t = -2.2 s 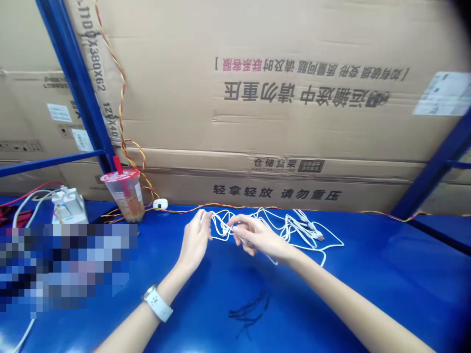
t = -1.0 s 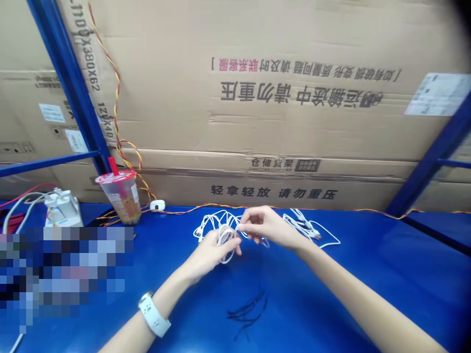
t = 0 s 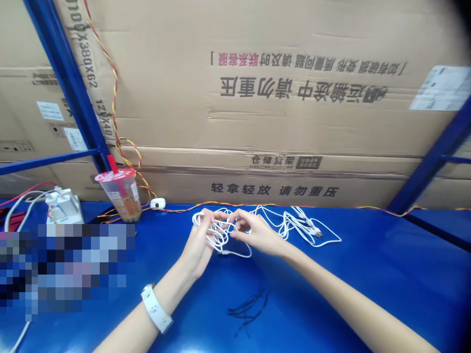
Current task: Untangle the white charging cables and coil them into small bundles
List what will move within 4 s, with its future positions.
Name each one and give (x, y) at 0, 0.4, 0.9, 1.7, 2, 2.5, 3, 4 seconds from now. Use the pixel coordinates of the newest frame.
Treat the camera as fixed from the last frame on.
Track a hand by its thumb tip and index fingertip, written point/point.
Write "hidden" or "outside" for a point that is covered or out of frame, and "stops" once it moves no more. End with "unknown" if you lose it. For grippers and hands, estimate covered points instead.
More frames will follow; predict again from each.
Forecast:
white charging cable: (215, 232) (189, 215) (202, 219) (220, 236) (221, 246) (222, 250) (228, 236) (240, 229)
left hand: (213, 209)/(217, 221) (197, 201)/(190, 206) (217, 217)/(205, 217) (237, 235)/(235, 230) (240, 244)/(234, 245) (242, 256)/(233, 258) (242, 245)/(236, 252) (239, 234)/(238, 248)
right hand: (230, 233)/(231, 228) (227, 233)/(228, 229) (219, 273)/(212, 271) (230, 225)/(226, 217) (227, 231)/(225, 226) (236, 240)/(226, 235) (236, 229)/(239, 232) (255, 250)/(252, 243)

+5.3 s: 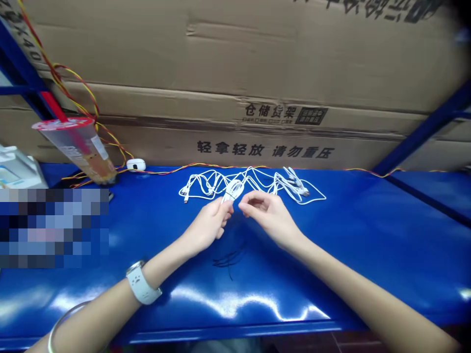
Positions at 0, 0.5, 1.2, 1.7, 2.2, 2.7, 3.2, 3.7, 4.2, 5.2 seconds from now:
white charging cable: (232, 193) (237, 198) (243, 201) (237, 197) (240, 204) (238, 203) (240, 210) (241, 215) (238, 214) (241, 219)
left hand: (234, 198)/(232, 212) (239, 202)/(234, 218) (243, 209)/(235, 224) (237, 203)/(229, 214) (229, 212)/(224, 214) (227, 210)/(222, 212) (232, 216)/(226, 216) (230, 215)/(228, 217) (229, 214)/(227, 216) (232, 212)/(228, 212)
right hand: (239, 204)/(241, 208) (244, 219)/(245, 217) (246, 206)/(238, 210) (244, 211)/(242, 220) (241, 217)/(244, 231) (244, 217)/(245, 220) (243, 212)/(240, 217) (241, 210)/(241, 213) (239, 211)/(241, 207) (238, 210)/(237, 218)

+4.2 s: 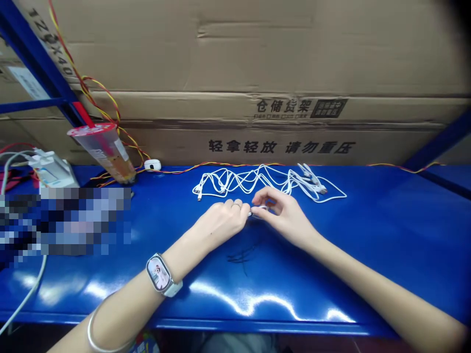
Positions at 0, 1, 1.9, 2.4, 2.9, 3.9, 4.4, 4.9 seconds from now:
white charging cable: (252, 211) (254, 216) (260, 219) (234, 180) (176, 189) (159, 206) hidden hidden
white charging cable: hidden hidden hidden hidden hidden (211, 181) (222, 183) (214, 174)
black twist tie: (251, 209) (250, 209) (253, 213) (228, 183) hidden hidden hidden hidden
left hand: (242, 211)/(240, 213) (245, 209)/(241, 209) (253, 215)/(247, 211) (225, 185)/(223, 186) (179, 190)/(172, 201) (199, 188)/(198, 189) (215, 198)/(219, 196) (216, 178)/(212, 177)
right hand: (252, 208)/(254, 204) (251, 208)/(250, 215) (253, 211)/(261, 229) (265, 188)/(258, 202) (264, 200)/(260, 203) (263, 203)/(260, 205) (264, 202)/(251, 181) (258, 205)/(255, 206)

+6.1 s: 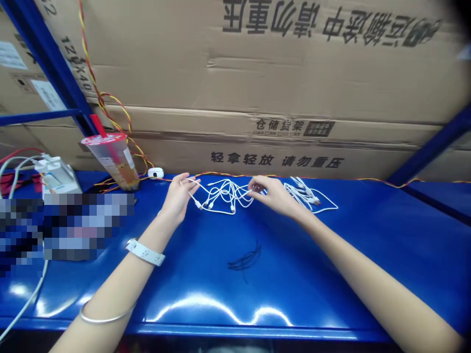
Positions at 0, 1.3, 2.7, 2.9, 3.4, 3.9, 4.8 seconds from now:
white charging cable: (208, 177) (203, 174) (236, 161) (230, 164) (220, 182) (203, 191) (210, 191)
left hand: (197, 183)/(191, 174) (185, 168)/(187, 162) (180, 162)/(183, 162) (188, 169)/(193, 167) (220, 177)/(220, 188) (216, 174)/(209, 183) (218, 174)/(214, 184)
right hand: (248, 192)/(250, 192) (253, 213)/(238, 215) (294, 163)/(296, 142) (269, 180)/(266, 167) (254, 194)/(250, 179) (253, 194)/(247, 194) (260, 190)/(257, 194)

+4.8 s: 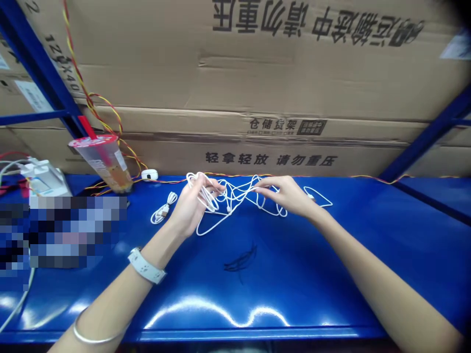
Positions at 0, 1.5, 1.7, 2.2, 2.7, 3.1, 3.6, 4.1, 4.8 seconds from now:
white charging cable: (204, 192) (200, 187) (195, 185) (189, 185) (220, 202) (222, 206) (235, 207) (246, 210) (219, 185)
left hand: (211, 175)/(208, 184) (210, 175)/(206, 175) (205, 173)/(203, 173) (200, 173)/(193, 174) (239, 195)/(238, 196) (244, 209)/(236, 210) (249, 218)/(234, 226) (248, 213)/(251, 228) (227, 189)/(223, 199)
right hand: (254, 189)/(251, 193) (278, 178)/(279, 183) (288, 170)/(288, 177) (252, 204)/(258, 216) (231, 205)/(237, 211) (236, 202)/(231, 188) (240, 201)/(243, 202) (243, 200)/(246, 205) (254, 250)/(255, 252)

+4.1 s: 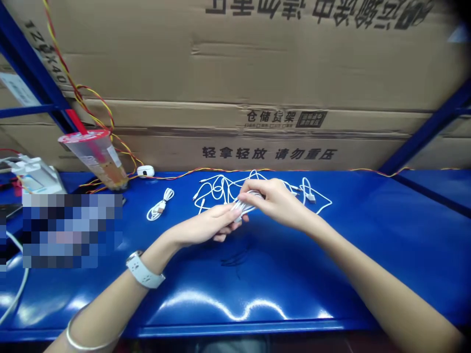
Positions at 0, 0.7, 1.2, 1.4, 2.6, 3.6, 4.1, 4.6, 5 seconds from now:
white charging cable: (243, 205) (214, 180) (217, 183) (218, 183) (237, 197) (236, 192) (237, 194) (258, 216) (249, 200)
black twist tie: hidden (244, 248) (245, 244) (246, 244) (240, 204) (236, 202) (235, 205) (243, 216) (240, 207)
left hand: (244, 208)/(248, 223) (223, 183)/(219, 194) (225, 185)/(221, 196) (225, 185)/(221, 197) (244, 200)/(241, 213) (240, 198)/(237, 210) (239, 197)/(234, 213) (259, 221)/(251, 240) (247, 207)/(243, 223)
right hand: (239, 195)/(243, 200) (251, 245)/(252, 247) (250, 235)/(251, 238) (249, 236)/(251, 238) (246, 200)/(242, 205) (236, 200)/(236, 206) (236, 206)/(236, 211) (245, 217)/(230, 206) (246, 201)/(244, 207)

